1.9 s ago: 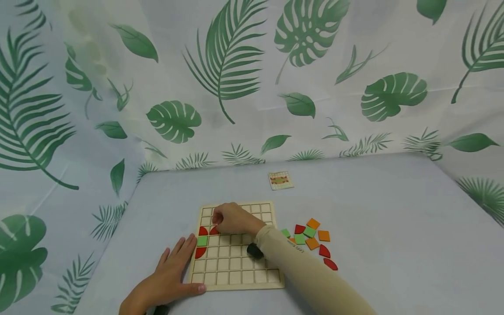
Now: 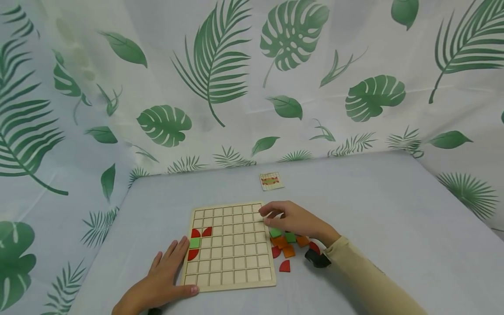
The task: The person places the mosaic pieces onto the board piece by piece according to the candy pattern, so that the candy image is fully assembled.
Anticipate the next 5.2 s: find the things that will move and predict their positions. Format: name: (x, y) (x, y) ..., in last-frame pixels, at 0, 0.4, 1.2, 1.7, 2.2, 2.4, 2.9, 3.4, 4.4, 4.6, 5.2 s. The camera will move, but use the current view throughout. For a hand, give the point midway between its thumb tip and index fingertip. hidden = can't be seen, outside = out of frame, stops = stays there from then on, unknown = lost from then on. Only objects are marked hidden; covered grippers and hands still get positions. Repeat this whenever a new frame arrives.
green square tile: (276, 233) (276, 233) (275, 235) (272, 232) (263, 231) (257, 230) (237, 232) (220, 234) (206, 240) stops
right hand: (270, 218) (278, 229) (283, 233) (281, 229) (272, 227) (266, 227) (247, 228) (231, 230) (217, 235) stops

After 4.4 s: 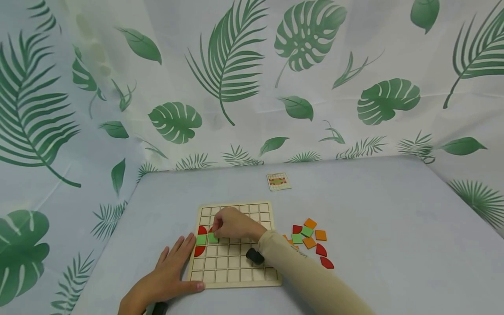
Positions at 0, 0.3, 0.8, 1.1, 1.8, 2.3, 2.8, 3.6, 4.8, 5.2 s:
red quarter-circle tile: (292, 268) (292, 268) (292, 268) (292, 268) (292, 268) (292, 268) (292, 268) (292, 268) (291, 265) (283, 257)
right hand: (224, 233) (224, 235) (224, 235) (224, 235) (225, 236) (240, 230) (267, 228) (299, 259) (301, 265) (293, 258)

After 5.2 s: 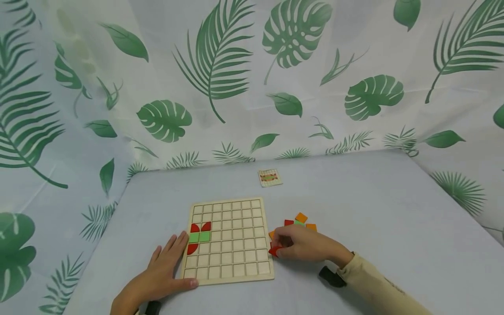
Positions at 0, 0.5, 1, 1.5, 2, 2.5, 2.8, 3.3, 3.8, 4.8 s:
red quarter-circle tile: (275, 251) (262, 241) (249, 235) (225, 232) (207, 239) (203, 242) (204, 245) stops
right hand: (285, 252) (270, 245) (257, 235) (236, 231) (220, 237) (215, 239) (216, 241) (217, 241) (218, 240) (203, 235)

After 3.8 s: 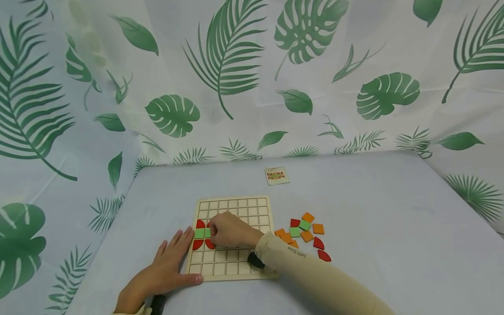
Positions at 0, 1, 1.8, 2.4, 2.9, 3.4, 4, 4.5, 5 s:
green square tile: (199, 234) (199, 234) (200, 233) (211, 228) (247, 220) (233, 225) (222, 231) stops
right hand: (224, 238) (208, 232) (209, 232) (219, 222) (255, 215) (243, 222) (231, 227) (232, 228) (241, 216)

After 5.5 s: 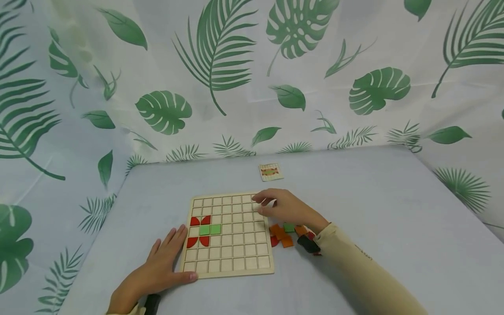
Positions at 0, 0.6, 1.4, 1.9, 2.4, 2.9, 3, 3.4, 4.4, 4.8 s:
orange square tile: (302, 213) (302, 213) (301, 208) (284, 202) (257, 203) (229, 209) (223, 211) (204, 219) (193, 230) (192, 231)
right hand: (264, 205) (301, 203) (311, 208) (294, 200) (268, 202) (239, 208) (234, 209) (214, 216) (203, 225) (203, 225)

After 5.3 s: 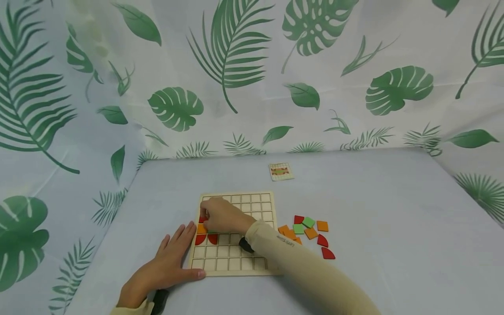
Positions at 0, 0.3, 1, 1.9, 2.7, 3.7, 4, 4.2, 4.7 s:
orange square tile: (290, 234) (290, 234) (290, 234) (290, 234) (286, 230) (255, 213) (245, 213) (240, 214) (230, 215)
right hand: (213, 222) (211, 211) (240, 198) (287, 215) (293, 230) (265, 211) (256, 211) (251, 213) (240, 214)

